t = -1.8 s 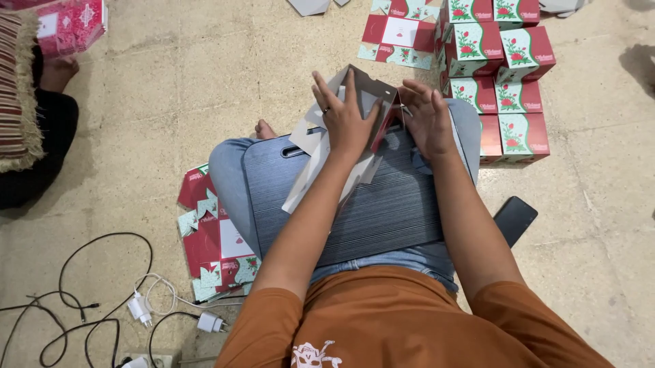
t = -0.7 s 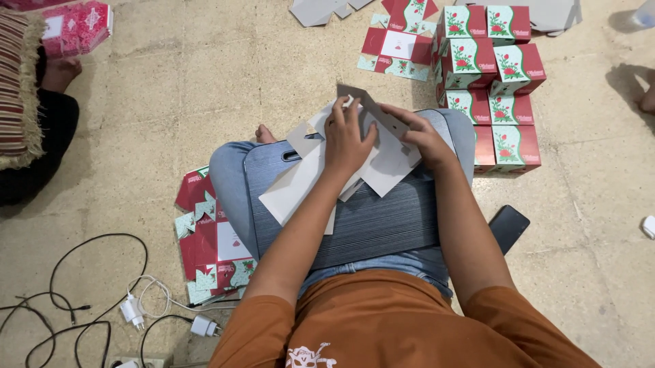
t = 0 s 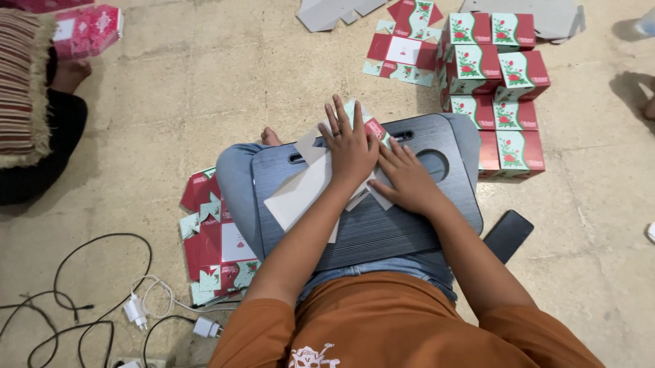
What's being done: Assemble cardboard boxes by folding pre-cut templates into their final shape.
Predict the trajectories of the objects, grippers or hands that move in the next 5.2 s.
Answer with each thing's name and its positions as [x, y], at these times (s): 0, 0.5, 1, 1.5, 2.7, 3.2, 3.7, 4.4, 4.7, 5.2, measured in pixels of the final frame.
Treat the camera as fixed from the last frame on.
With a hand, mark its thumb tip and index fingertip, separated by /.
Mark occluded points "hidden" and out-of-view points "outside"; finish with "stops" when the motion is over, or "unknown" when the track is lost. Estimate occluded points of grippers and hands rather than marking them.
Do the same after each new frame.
red and mint floral cardboard box template: [336, 172] [356, 184] [362, 190] [363, 194] [352, 185] stops
left hand: [373, 136]/[357, 103] [407, 170]/[411, 145] [406, 170]/[415, 153] [409, 170]/[401, 143] [386, 157]/[382, 132] [377, 159]/[378, 134] [374, 158]/[376, 133] [377, 154]/[377, 134] [379, 153]/[378, 135] [371, 154]/[378, 128]
right hand: [367, 185]/[371, 153] [381, 213]/[398, 183] [422, 176]/[434, 162] [417, 152]/[435, 147] [403, 171]/[418, 169] [396, 168]/[415, 154] [401, 177]/[414, 169] [389, 146]/[405, 144] [392, 185]/[406, 162] [389, 172]/[409, 164]

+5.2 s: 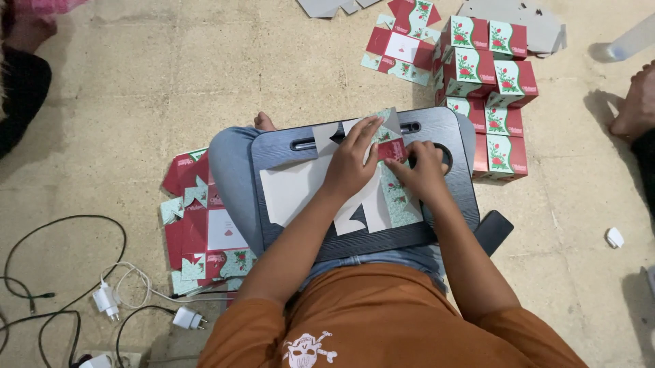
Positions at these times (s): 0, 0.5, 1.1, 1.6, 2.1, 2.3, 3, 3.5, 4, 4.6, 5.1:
red and mint floral cardboard box template: [350, 176] [385, 161] [362, 169] [368, 170] [375, 181] [377, 182] [370, 182] [373, 180] [377, 180] [379, 184] [375, 178]
left hand: [374, 145]/[384, 118] [386, 168]/[390, 147] [378, 148]/[376, 126] [353, 136]/[340, 104] [378, 152]/[383, 130] [378, 152]/[383, 130] [377, 152]/[378, 130] [374, 150]/[378, 129] [377, 150]/[382, 127] [381, 152]/[387, 130] [370, 142]/[371, 116]
right hand: [386, 164]/[405, 158] [420, 144]/[435, 135] [372, 186]/[372, 143] [357, 218]/[368, 172] [399, 170]/[414, 146] [391, 137]/[411, 125] [409, 221]/[429, 205] [387, 148]/[408, 135] [391, 153]/[406, 145] [401, 203]/[420, 188] [376, 172]/[406, 146]

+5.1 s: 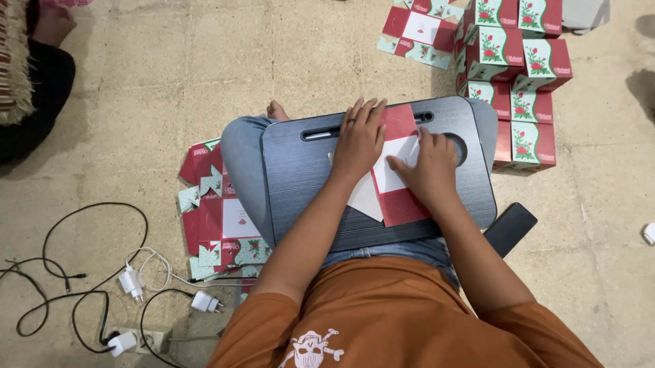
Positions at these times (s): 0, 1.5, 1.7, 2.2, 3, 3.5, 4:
red and mint floral cardboard box template: [389, 166] [447, 129] [445, 126] [385, 114] [361, 154] [358, 167] [395, 169]
left hand: [384, 128]/[385, 101] [413, 155]/[412, 133] [403, 143]/[363, 99] [331, 115]/[320, 110] [274, 107]/[333, 89] [330, 114]/[355, 101] [361, 120]/[368, 118]
right hand: [390, 159]/[423, 132] [450, 117]/[444, 106] [466, 119]/[448, 102] [501, 116]/[457, 86] [417, 132]/[428, 97] [422, 129]/[415, 106] [431, 111]/[421, 98]

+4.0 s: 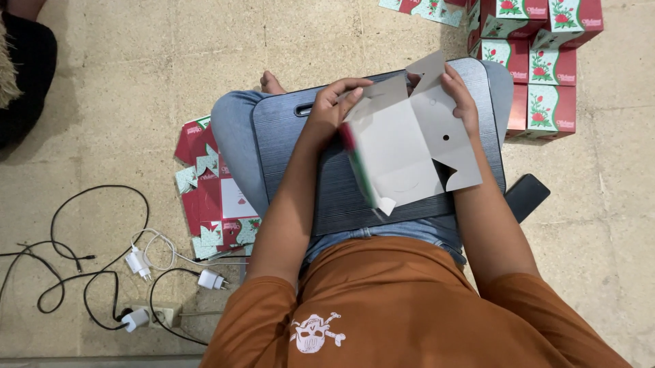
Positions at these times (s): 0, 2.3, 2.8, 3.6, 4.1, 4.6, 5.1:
red and mint floral cardboard box template: [401, 143] [387, 153] [377, 156] [363, 153] [352, 150] [347, 157] [350, 158]
left hand: [363, 90]/[371, 87] [330, 77]/[342, 91] [318, 70]/[327, 108] [305, 88]/[333, 92] [281, 126]/[292, 123] [319, 111]/[309, 98] [332, 103]/[346, 99]

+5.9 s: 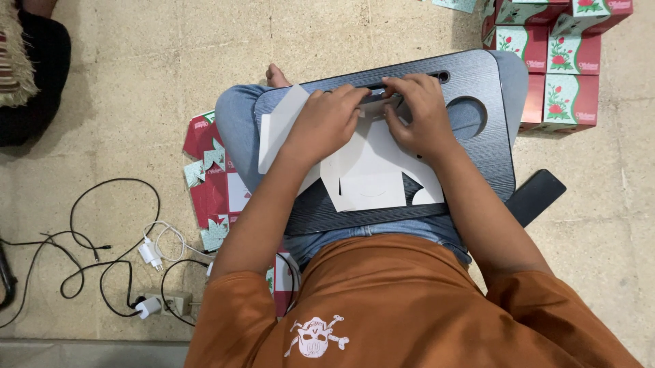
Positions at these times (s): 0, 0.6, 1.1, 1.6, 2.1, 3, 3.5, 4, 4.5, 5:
red and mint floral cardboard box template: [356, 155] [363, 153] [364, 156] [368, 162] [373, 163] [375, 163] [371, 138] [399, 136] [428, 180] [403, 119]
left hand: [356, 109]/[368, 93] [346, 108]/[360, 91] [346, 121]/[373, 93] [363, 119]/[385, 97] [379, 118]/[388, 93] [378, 122]/[390, 101] [339, 101]/[351, 71] [342, 115]/[312, 80] [373, 143]/[387, 107] [324, 87]/[340, 63]
right hand: [388, 105]/[383, 78] [402, 86]/[406, 64] [405, 93]/[401, 85] [400, 103]/[391, 98] [403, 102]/[386, 92] [394, 110]/[386, 109] [458, 59]/[430, 50] [422, 78]/[425, 50] [416, 81]/[410, 70] [530, 51]/[516, 36]

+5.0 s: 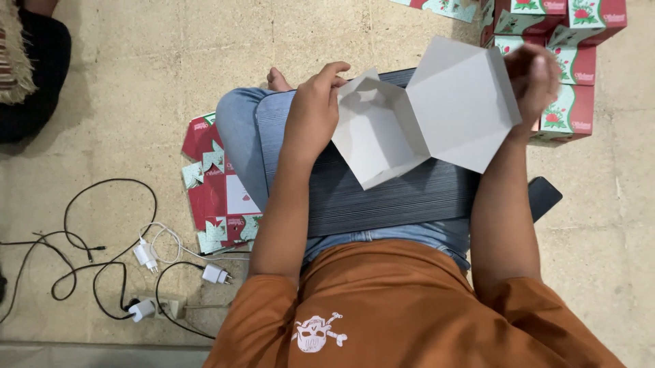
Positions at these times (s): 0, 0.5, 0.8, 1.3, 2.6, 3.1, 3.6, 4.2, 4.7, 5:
red and mint floral cardboard box template: [409, 123] [413, 119] [408, 123] [400, 126] [401, 126] [407, 142] [410, 149] [412, 151] [423, 125] [437, 134]
left hand: [332, 89]/[348, 66] [345, 89]/[361, 73] [351, 98]/[351, 73] [356, 118]/[337, 78] [328, 95]/[331, 83] [359, 106]/[366, 95] [369, 114]/[380, 106] [370, 112]/[378, 98] [359, 103]/[372, 92] [352, 108]/[375, 90]
right hand: [536, 59]/[522, 44] [406, 102]/[399, 63] [407, 93]/[411, 43] [399, 104]/[393, 59] [393, 94]/[391, 92] [392, 105]/[385, 94] [395, 123]/[383, 105] [391, 120]/[373, 81] [393, 95]/[396, 86] [370, 177]/[377, 136]

